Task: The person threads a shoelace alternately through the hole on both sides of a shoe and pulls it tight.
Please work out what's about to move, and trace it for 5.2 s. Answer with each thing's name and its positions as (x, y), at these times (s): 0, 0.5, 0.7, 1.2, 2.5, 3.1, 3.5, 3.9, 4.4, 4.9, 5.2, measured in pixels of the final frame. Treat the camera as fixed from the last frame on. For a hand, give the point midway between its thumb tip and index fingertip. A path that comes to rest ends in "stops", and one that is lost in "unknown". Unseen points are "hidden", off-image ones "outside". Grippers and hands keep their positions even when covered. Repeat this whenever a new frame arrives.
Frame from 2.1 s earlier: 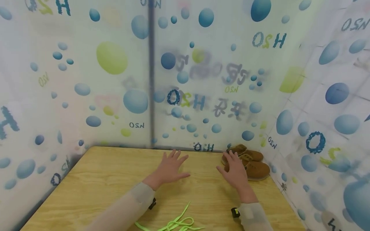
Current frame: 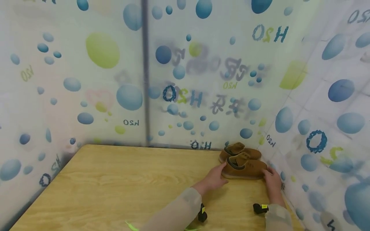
brown suede shoe: (245, 169) (243, 169) (240, 170) (228, 173) (198, 178) (185, 179) (178, 180) (174, 182) stops
left hand: (225, 171) (223, 171) (219, 170) (207, 169) (175, 173) (160, 173) (152, 175) (147, 178) stops

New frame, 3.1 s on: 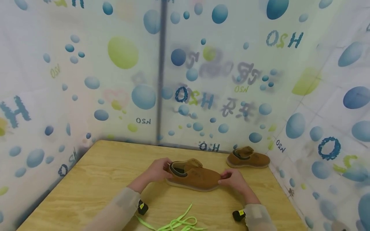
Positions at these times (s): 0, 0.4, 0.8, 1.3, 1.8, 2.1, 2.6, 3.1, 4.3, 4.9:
brown suede shoe: (194, 178) (187, 179) (184, 181) (183, 182) stops
neon green shoelace: (179, 223) (179, 223) (179, 223) (179, 223) (179, 223) (179, 223) (169, 225) (167, 228) (169, 225) (169, 222)
left hand: (170, 171) (162, 172) (157, 175) (156, 177) (157, 176) (157, 176) (157, 177) (159, 176) (170, 170) (182, 183)
right hand: (217, 180) (210, 182) (208, 184) (207, 184) (207, 184) (204, 186) (185, 209) (190, 210) (189, 188) (189, 185)

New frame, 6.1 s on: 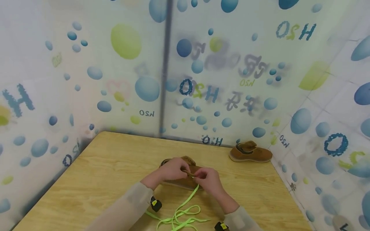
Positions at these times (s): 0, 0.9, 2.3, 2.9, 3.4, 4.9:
neon green shoelace: (180, 215) (180, 214) (180, 214) (180, 213) (180, 212) (189, 202)
left hand: (185, 176) (190, 172) (190, 174) (191, 171) (191, 164) (164, 132)

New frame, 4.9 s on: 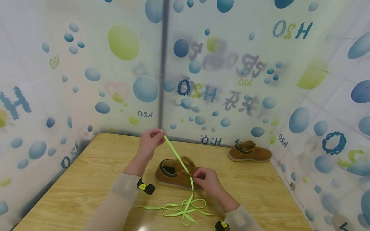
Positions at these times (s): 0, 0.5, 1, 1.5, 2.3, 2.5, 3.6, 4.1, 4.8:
left hand: (162, 133) (144, 123) (136, 119) (160, 130) (188, 158) (188, 162) (186, 165) (189, 163) (185, 158)
right hand: (190, 179) (190, 179) (190, 179) (189, 179) (194, 164) (191, 165) stops

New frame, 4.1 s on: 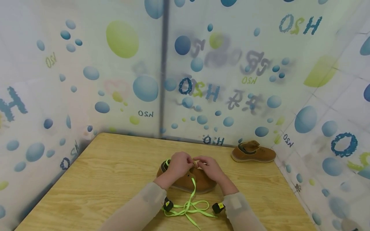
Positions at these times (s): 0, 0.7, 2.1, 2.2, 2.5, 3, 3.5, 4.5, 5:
left hand: (191, 165) (187, 159) (185, 161) stops
right hand: (192, 163) (193, 164) (205, 155) (206, 155) (214, 150) (228, 146) (239, 145) (246, 145) (247, 145)

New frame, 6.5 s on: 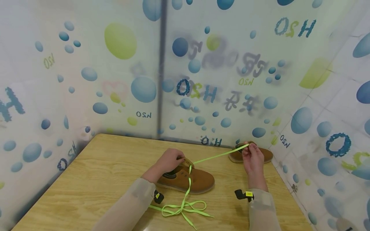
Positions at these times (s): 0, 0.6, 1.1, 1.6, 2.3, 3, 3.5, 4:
right hand: (247, 145) (245, 143) (238, 142) (229, 146) (216, 153) (204, 162) (199, 166) (194, 169)

